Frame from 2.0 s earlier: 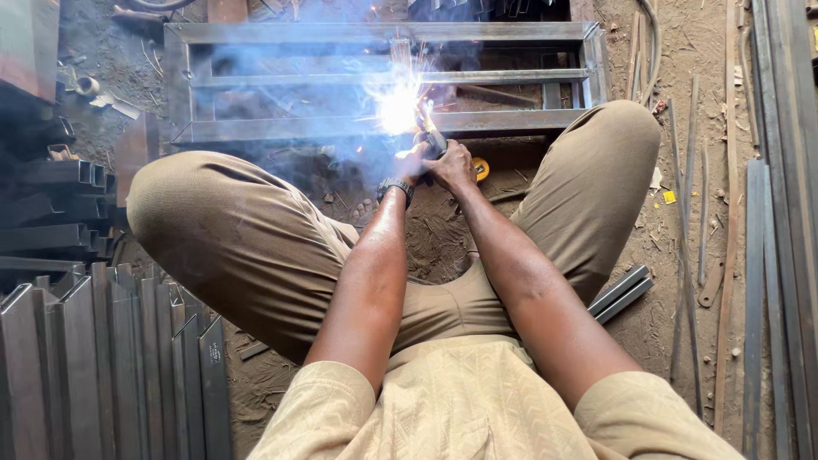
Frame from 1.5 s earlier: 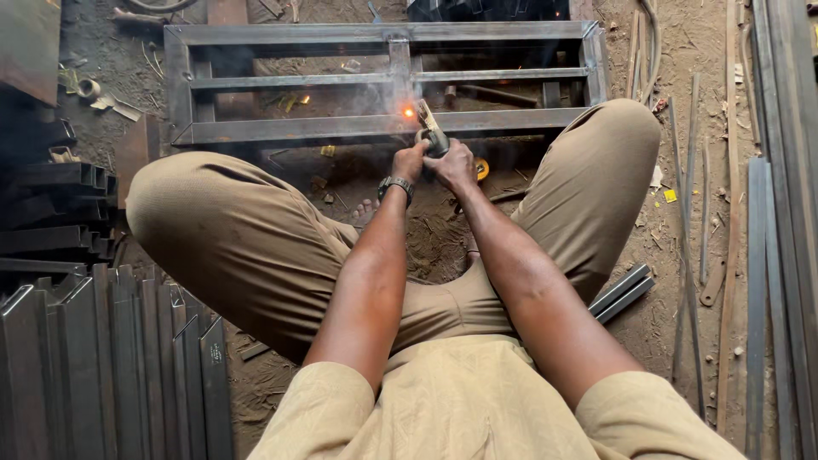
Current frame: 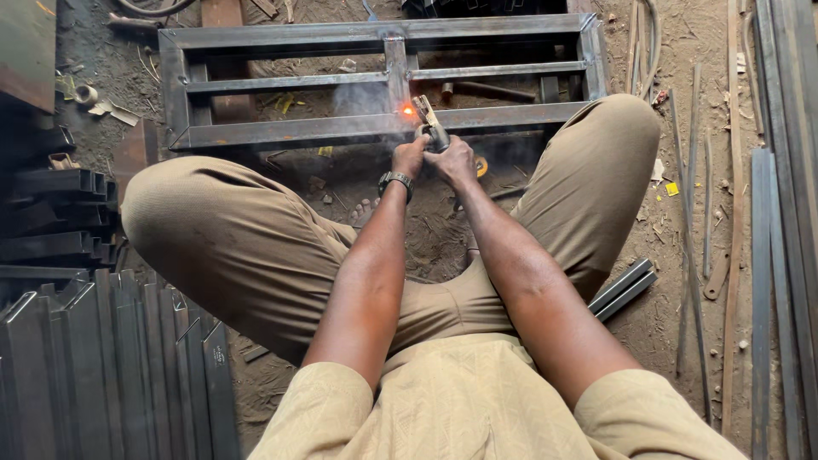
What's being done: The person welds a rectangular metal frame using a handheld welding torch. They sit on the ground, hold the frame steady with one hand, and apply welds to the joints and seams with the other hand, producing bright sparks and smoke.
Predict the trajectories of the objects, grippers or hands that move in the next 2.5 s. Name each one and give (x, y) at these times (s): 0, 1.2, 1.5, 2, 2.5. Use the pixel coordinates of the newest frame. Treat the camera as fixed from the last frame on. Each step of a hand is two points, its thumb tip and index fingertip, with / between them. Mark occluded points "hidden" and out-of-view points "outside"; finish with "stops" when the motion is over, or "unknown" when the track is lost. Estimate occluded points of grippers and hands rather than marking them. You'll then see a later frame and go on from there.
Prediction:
black and brass welding electrode holder: (433, 128) (431, 131) (436, 127) (512, 25) (714, 36)
left hand: (425, 137)/(422, 151) (421, 142)/(423, 147) (423, 131)/(422, 130) (442, 152)/(438, 165) (426, 150)/(419, 154)
right hand: (422, 153)/(442, 145) (418, 147)/(443, 146) (420, 142)/(445, 132) (486, 65)/(525, 42) (699, 15)/outside

